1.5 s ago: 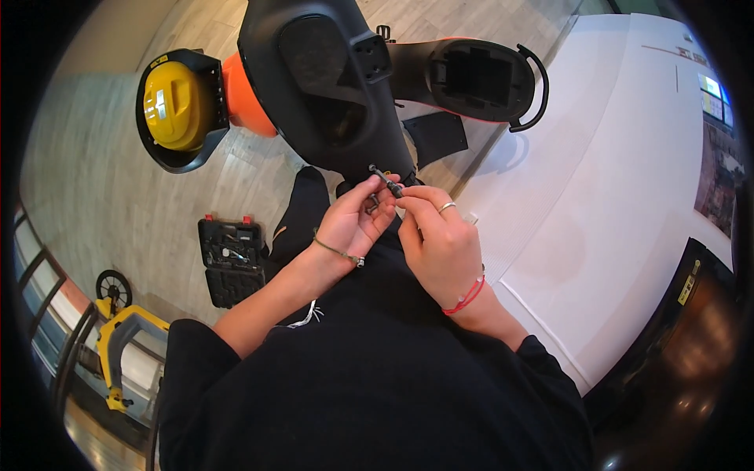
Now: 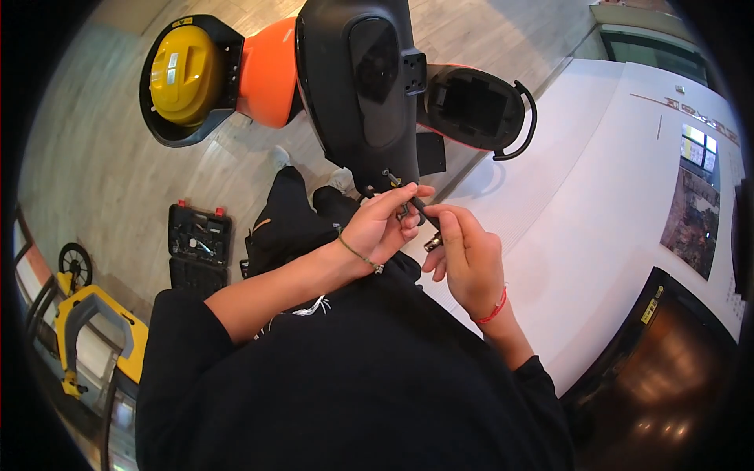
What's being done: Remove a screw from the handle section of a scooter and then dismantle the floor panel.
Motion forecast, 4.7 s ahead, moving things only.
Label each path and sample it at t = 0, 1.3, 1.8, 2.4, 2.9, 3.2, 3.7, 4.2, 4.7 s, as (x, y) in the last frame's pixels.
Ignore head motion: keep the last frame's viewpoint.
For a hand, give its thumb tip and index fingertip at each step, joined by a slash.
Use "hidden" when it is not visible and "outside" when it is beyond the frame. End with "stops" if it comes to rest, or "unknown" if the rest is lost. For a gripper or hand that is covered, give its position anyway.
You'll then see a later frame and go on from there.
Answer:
left hand: (406, 177)/(419, 195) (402, 189)/(404, 202) (411, 174)/(405, 198) (404, 183)/(419, 192) (400, 183)/(416, 196) (413, 184)/(399, 202) (403, 177)/(409, 202) (407, 179)/(403, 204) (408, 177)/(390, 202)
right hand: (442, 220)/(427, 218) (439, 233)/(450, 204) (436, 242)/(439, 209) (438, 232)/(448, 207) (445, 227)/(422, 211) (422, 241)/(423, 225) (426, 236)/(416, 212) (417, 246)/(424, 218) (426, 237)/(433, 200)

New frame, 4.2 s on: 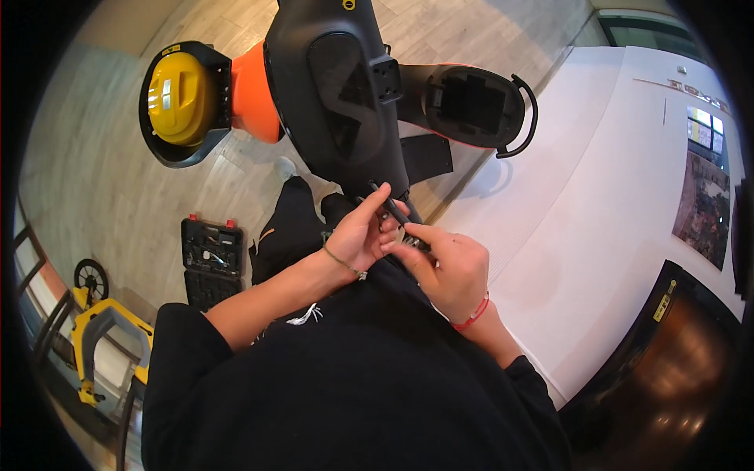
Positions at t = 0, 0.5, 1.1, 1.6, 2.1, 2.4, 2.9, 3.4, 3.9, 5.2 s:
black L-shaped socket wrench with screwdriver bit: (399, 215) (402, 219) (396, 224) (393, 220) (395, 222) (389, 225) (380, 215) (385, 217) (389, 218) (384, 208)
left hand: (392, 187)/(391, 212) (394, 185)/(378, 211) (395, 197)/(405, 215) (389, 197)/(376, 215) (385, 193)/(380, 210) (384, 194)/(378, 214) (372, 193)/(364, 214) (371, 193)/(377, 215) (374, 203)/(391, 219) (365, 189)/(371, 208)
right hand: (401, 254)/(405, 227) (412, 246)/(414, 208) (415, 237)/(399, 214) (405, 241)/(395, 229) (400, 248)/(404, 220) (388, 254)/(391, 223) (388, 256)/(389, 231) (393, 253)/(389, 236) (392, 254)/(381, 232) (393, 247)/(389, 224)

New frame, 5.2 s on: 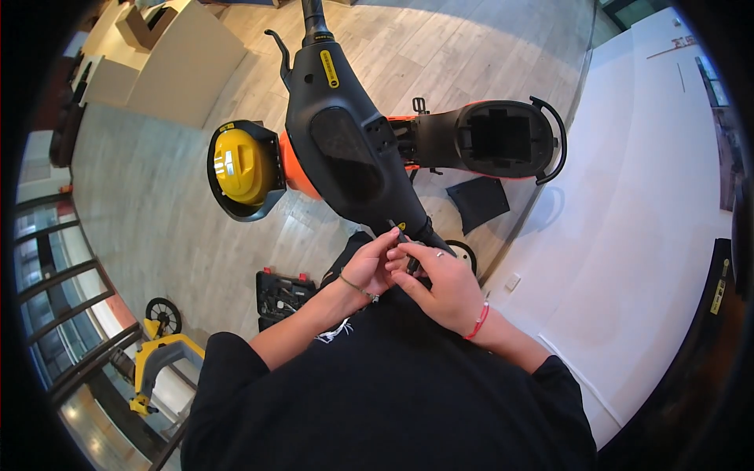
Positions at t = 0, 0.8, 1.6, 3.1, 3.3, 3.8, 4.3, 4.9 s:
black L-shaped socket wrench with screwdriver bit: (403, 240) (448, 217) (364, 143) (345, 94) (349, 90) (353, 88) (361, 97) (353, 104)
small silver screw: hidden (344, 208) (308, 123) (330, 98) (335, 96) (313, 79) (319, 84) (317, 84)
left hand: (392, 227)/(398, 243) (333, 199)/(344, 198) (299, 115)/(317, 121) (320, 93)/(346, 91) (324, 93)/(352, 89) (324, 100)/(354, 100) (315, 108)/(345, 101) (313, 107)/(344, 103)
right hand: (404, 269)/(402, 250) (493, 234)/(478, 213) (404, 167)/(396, 143) (365, 118)/(356, 92) (370, 114)/(361, 89) (375, 108)/(366, 84) (386, 115)/(377, 92) (375, 129)/(362, 104)

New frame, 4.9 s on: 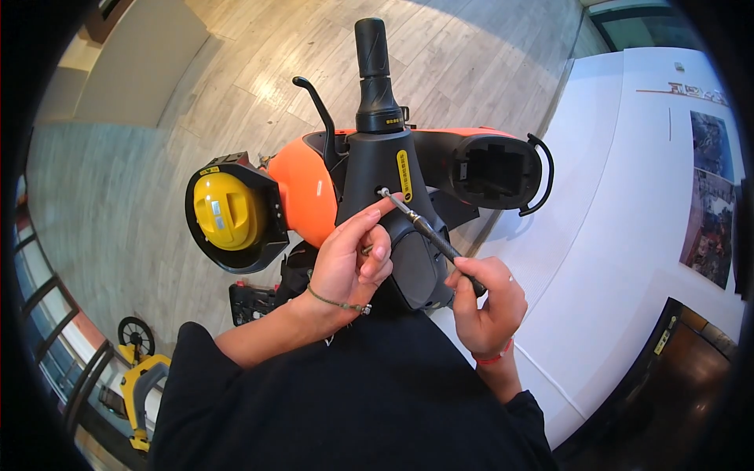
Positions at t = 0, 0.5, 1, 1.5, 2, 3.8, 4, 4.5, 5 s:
black L-shaped socket wrench with screwdriver bit: (438, 241) (432, 248) (436, 240) (436, 233) (427, 242) (446, 233) (444, 235) (447, 237) (454, 219)
left hand: (370, 211)/(398, 198) (369, 221)/(396, 204) (400, 217)/(437, 216) (409, 208)/(433, 217) (408, 196)/(425, 225) (424, 206)/(442, 217) (428, 207)/(444, 225) (430, 207)/(439, 222) (430, 204)/(451, 215)
right hand: (461, 276)/(461, 262) (452, 283)/(455, 272) (456, 274)/(457, 253) (449, 287)/(464, 249) (454, 264)/(449, 234) (481, 263)/(474, 239) (460, 273)/(467, 235) (468, 271)/(479, 229) (511, 218)/(469, 209)

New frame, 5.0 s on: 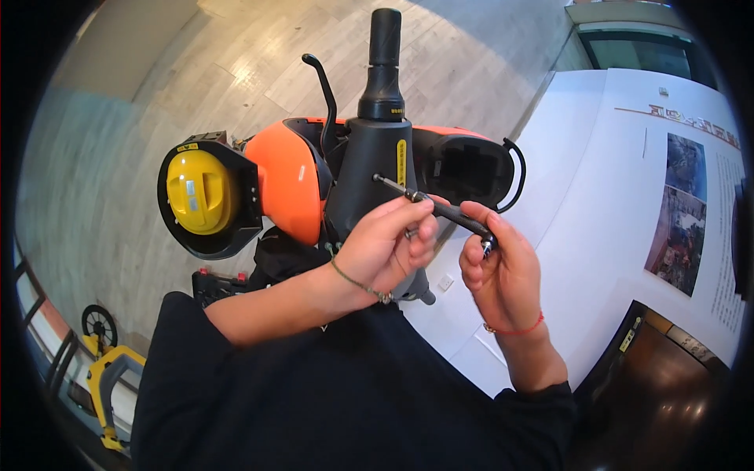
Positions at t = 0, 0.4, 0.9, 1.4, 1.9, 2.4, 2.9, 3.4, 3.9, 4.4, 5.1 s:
black L-shaped socket wrench with screwdriver bit: (447, 212) (437, 219) (443, 218) (443, 220) (441, 212) (442, 216) (430, 204) (438, 215) (437, 211) (439, 206) (400, 193)
left hand: (424, 196)/(443, 208) (419, 196)/(431, 215) (415, 189)/(430, 208) (426, 237)/(423, 213) (429, 232)/(438, 201) (376, 208)/(363, 173) (372, 199)/(364, 168) (375, 202)/(365, 167) (373, 200)/(362, 167) (346, 201)/(328, 171) (374, 183)/(382, 170)
right hand: (501, 215)/(461, 204) (462, 248)/(465, 201) (461, 253)/(470, 199) (481, 223)/(442, 208) (465, 256)/(458, 216) (507, 208)/(460, 210) (463, 235)/(460, 197) (477, 219)/(469, 212) (480, 207)/(460, 203) (471, 236)/(463, 233) (453, 235)/(439, 223)

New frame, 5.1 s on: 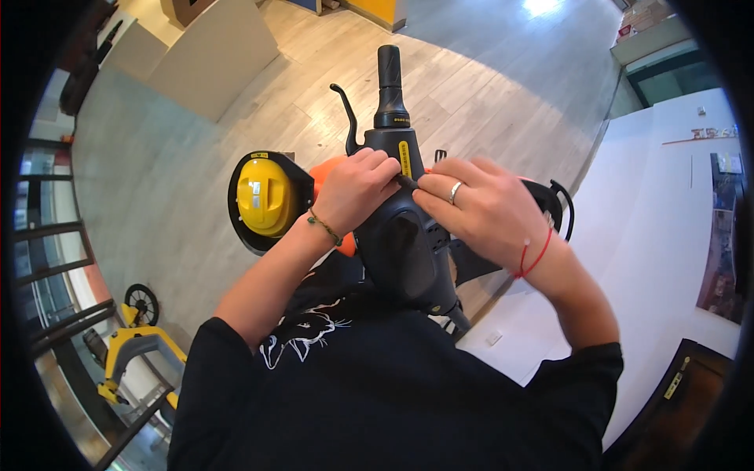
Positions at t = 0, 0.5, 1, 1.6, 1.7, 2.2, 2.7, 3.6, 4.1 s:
black L-shaped socket wrench with screwdriver bit: (408, 184) (428, 187) (420, 191) (429, 180) (414, 175) (422, 193) (402, 184) (424, 201) (424, 205)
left hand: (395, 184)/(399, 170) (391, 189)/(396, 176) (391, 186)/(392, 176) (372, 196)/(367, 173) (369, 194)/(364, 172) (371, 188)/(360, 159) (393, 197)/(397, 174) (414, 212)/(422, 182) (415, 210)/(426, 181)
right hand: (447, 214)/(433, 201) (442, 211)/(431, 190) (444, 217)/(432, 173) (438, 214)/(422, 198) (432, 210)/(420, 189) (458, 215)/(436, 198) (432, 219)/(403, 198) (444, 228)/(443, 200) (439, 230)/(425, 200)

